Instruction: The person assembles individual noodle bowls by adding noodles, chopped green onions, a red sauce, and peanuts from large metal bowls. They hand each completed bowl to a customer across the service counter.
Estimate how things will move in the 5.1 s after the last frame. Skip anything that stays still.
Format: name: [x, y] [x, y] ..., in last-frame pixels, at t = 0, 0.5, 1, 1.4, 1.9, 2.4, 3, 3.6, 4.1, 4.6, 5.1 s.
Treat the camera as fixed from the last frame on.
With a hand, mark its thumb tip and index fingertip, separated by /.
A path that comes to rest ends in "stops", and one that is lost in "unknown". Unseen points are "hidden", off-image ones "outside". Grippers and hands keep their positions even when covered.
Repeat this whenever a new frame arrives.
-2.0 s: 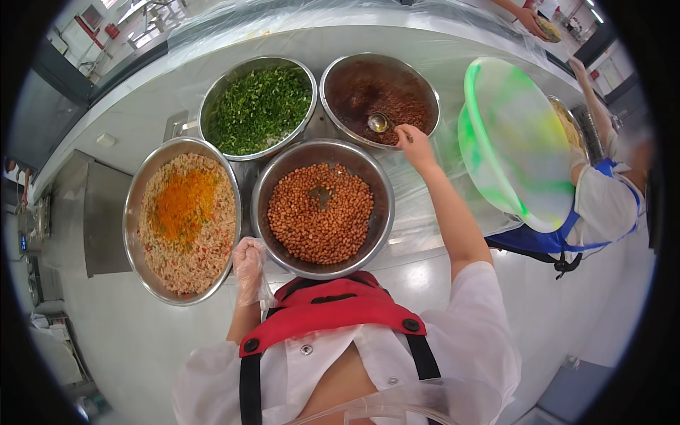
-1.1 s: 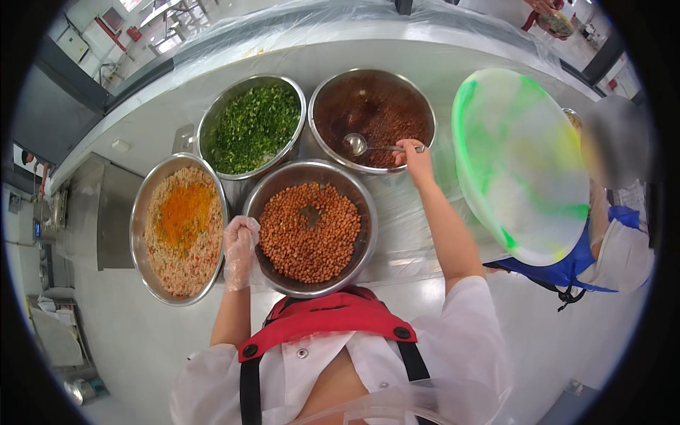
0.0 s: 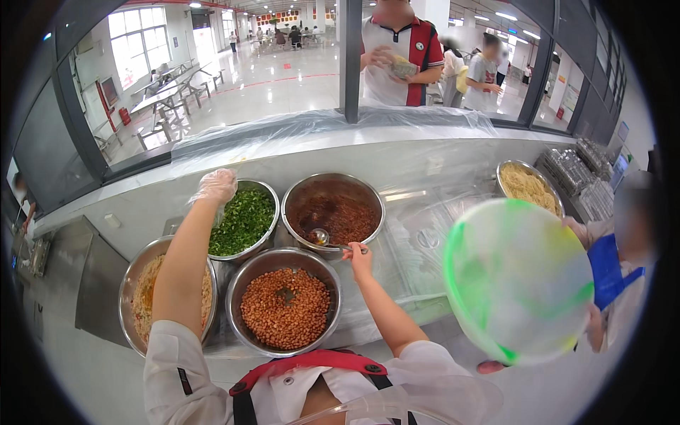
long-handled steel ladle: [334, 244] [335, 244] [336, 244] [336, 243] [334, 237] [334, 236] [342, 239] [313, 200] [243, 231] [284, 265] [285, 305]
small steel bowl of noodles: [402, 69] [402, 69] [402, 69] [402, 69] [402, 69] [402, 69] [271, 146] [239, 202] [229, 242] [208, 268] [190, 288]
left hand: [234, 180]/[231, 181] [243, 191]/[241, 191] [254, 198]/[252, 198] [248, 203]/[245, 202] [238, 204]/[236, 205] [238, 174]/[242, 176] [248, 151]/[260, 151] [229, 218]/[232, 209] [218, 261]/[224, 253] [200, 289]/[200, 277] [187, 311]/[193, 300]
right hand: [353, 243]/[348, 244] [353, 244]/[349, 245] [355, 243]/[350, 245] [357, 245]/[352, 245] [359, 239]/[354, 239] [361, 236]/[357, 237] [373, 241]/[368, 241] [347, 205]/[339, 205] [274, 274]/[259, 264] [315, 266]/[308, 269] [298, 317]/[297, 316]

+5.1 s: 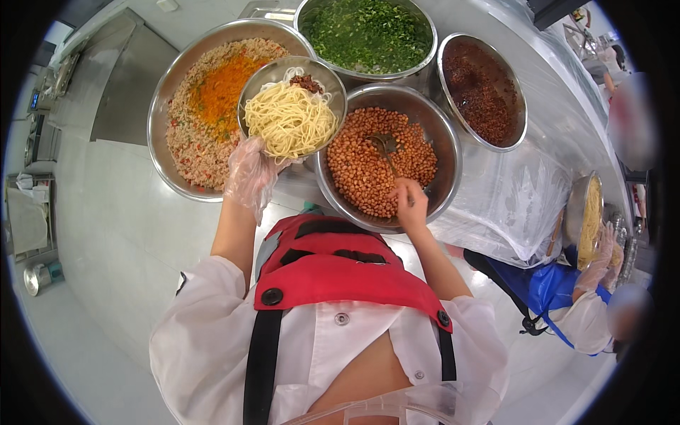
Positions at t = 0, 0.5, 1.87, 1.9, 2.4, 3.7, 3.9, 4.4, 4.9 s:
long-handled steel ladle: [391, 164] [437, 122] [381, 36] [381, 33] [274, 41] [195, 74] [202, 80] [367, 23] [436, 119]
small steel bowl of noodles: [292, 108] [314, 107] [263, 66] [266, 65] [237, 92] [168, 130] [199, 100] [238, 11] outside
left hand: [264, 136]/[275, 118] [291, 133]/[293, 113] [259, 102]/[252, 88] [262, 100]/[254, 86] [244, 119]/[236, 105] [187, 155]/[176, 142] [208, 128]/[199, 115] [226, 35]/[236, 23] outside
right hand: [400, 187]/[398, 183] [489, 166]/[474, 157] [406, 31]/[400, 34] [410, 30]/[403, 32] [332, 96]/[317, 92] [227, 53]/[221, 60] [254, 119]/[230, 113] [428, 47]/[412, 42] [473, 152]/[465, 147]

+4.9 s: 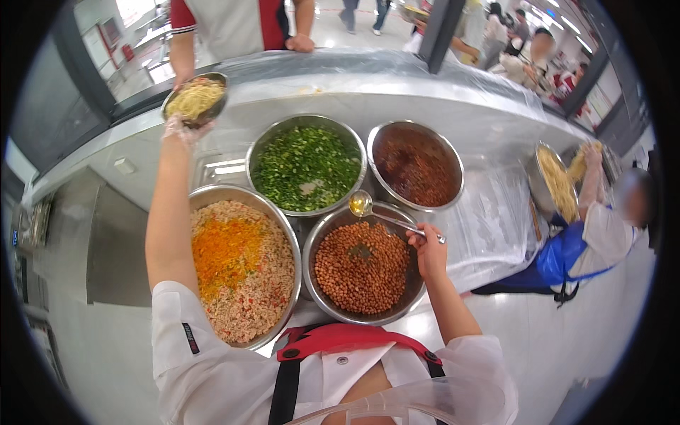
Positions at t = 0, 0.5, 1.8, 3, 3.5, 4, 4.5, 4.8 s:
long-handled steel ladle: [389, 218] [417, 172] [422, 175] [299, 188] [311, 171] [344, 211] [357, 260] [375, 250]
small steel bowl of noodles: [195, 101] [194, 49] hidden hidden hidden hidden hidden hidden
small steel bowl of noodles: hidden hidden [323, 76] [233, 236] [245, 229] [265, 243] [254, 272] [259, 275]
left hand: [179, 108]/[192, 99] [217, 95]/[226, 99] [313, 92]/[313, 85] [234, 266]/[222, 248] [243, 257]/[231, 240] [262, 277]/[252, 255] [253, 306]/[248, 290] [259, 310]/[246, 290]
right hand: [428, 226]/[420, 226] [435, 173]/[429, 173] [445, 174]/[439, 175] [299, 184]/[300, 185] [335, 163]/[327, 166] [386, 254]/[377, 248] [366, 270]/[363, 268] [399, 247]/[392, 247]

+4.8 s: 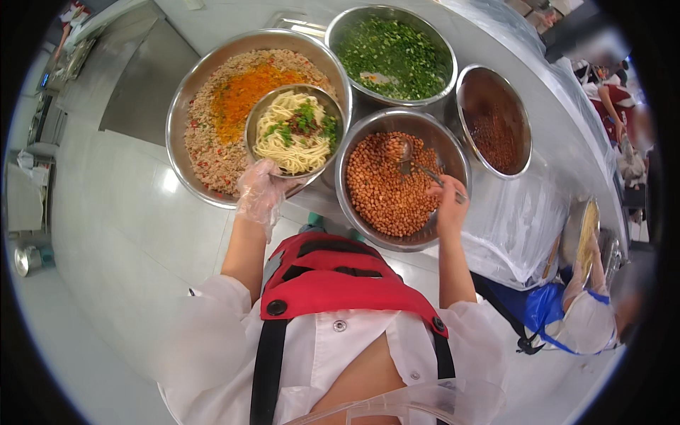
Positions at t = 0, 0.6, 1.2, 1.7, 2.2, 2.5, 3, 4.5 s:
long-handled steel ladle: [424, 170] [298, 83] [263, 133] [256, 95] [482, 77] [495, 124] [474, 117] [421, 184]
small steel bowl of noodles: [295, 131] [260, 136] [172, 170] [236, 113] [335, 3] outside outside hidden
left hand: [276, 167]/[273, 142] [251, 175]/[234, 151] [176, 204]/[167, 187] [229, 146]/[220, 126] [317, 23]/[325, 20] outside outside [327, 50]/[331, 40]
right hand: [449, 180]/[441, 178] [345, 128]/[330, 124] [283, 113]/[281, 120] [298, 133]/[283, 124] [514, 108]/[504, 102] [503, 133]/[500, 131] [477, 128]/[474, 125] [445, 195]/[436, 194]

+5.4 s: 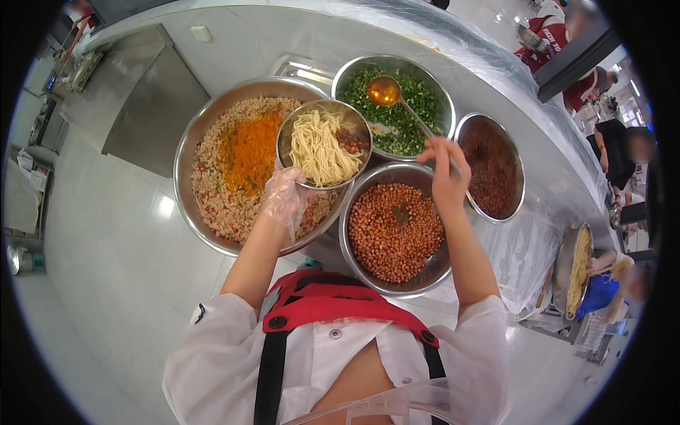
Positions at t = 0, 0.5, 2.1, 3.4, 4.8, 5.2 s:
long-handled steel ladle: [415, 118] [382, 124] [246, 161] [488, 165] [477, 175] [488, 181]
small steel bowl of noodles: [324, 143] [297, 143] [175, 224] outside hidden hidden
small steel bowl of noodles: [528, 37] [528, 37] [528, 37] [528, 37] [496, 43] [510, 104]
left hand: [301, 176]/[294, 153] [277, 173]/[268, 150] [183, 259]/[175, 243] outside [421, 39]/[422, 35] [379, 86]/[385, 78]
right hand: [438, 149]/[430, 142] [391, 114]/[390, 117] [262, 139]/[259, 145] [494, 171]/[492, 169] [495, 185]/[490, 184] [506, 193]/[500, 190]

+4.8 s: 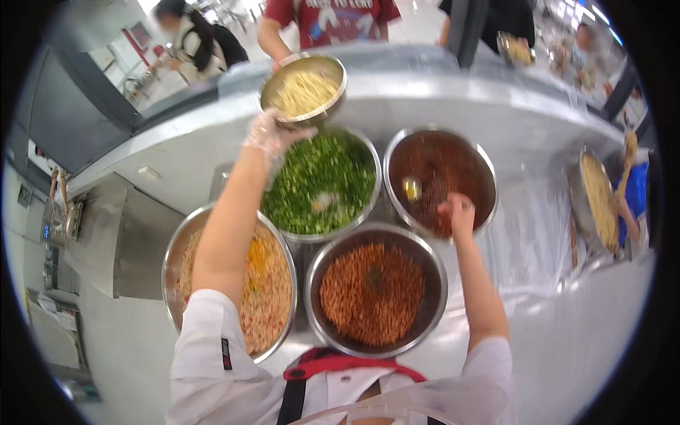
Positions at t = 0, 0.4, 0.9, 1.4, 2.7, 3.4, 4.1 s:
long-handled steel ladle: [428, 198] [439, 199] [448, 208] [450, 216] [382, 297] [322, 215] [308, 191]
small steel bowl of noodles: [304, 89] [283, 155] [274, 228] [273, 248] [260, 293] [265, 256] [227, 259]
left hand: [283, 113]/[291, 102] [261, 192]/[272, 173] [255, 263]/[259, 239] [256, 283]/[257, 259] [251, 320]/[252, 300] [261, 288]/[254, 262] [234, 288]/[223, 267]
right hand: [452, 196]/[447, 197] [465, 200]/[458, 200] [478, 210]/[470, 209] [473, 223]/[466, 222] [410, 297]/[403, 297] [358, 254]/[352, 248] [320, 181]/[319, 182]

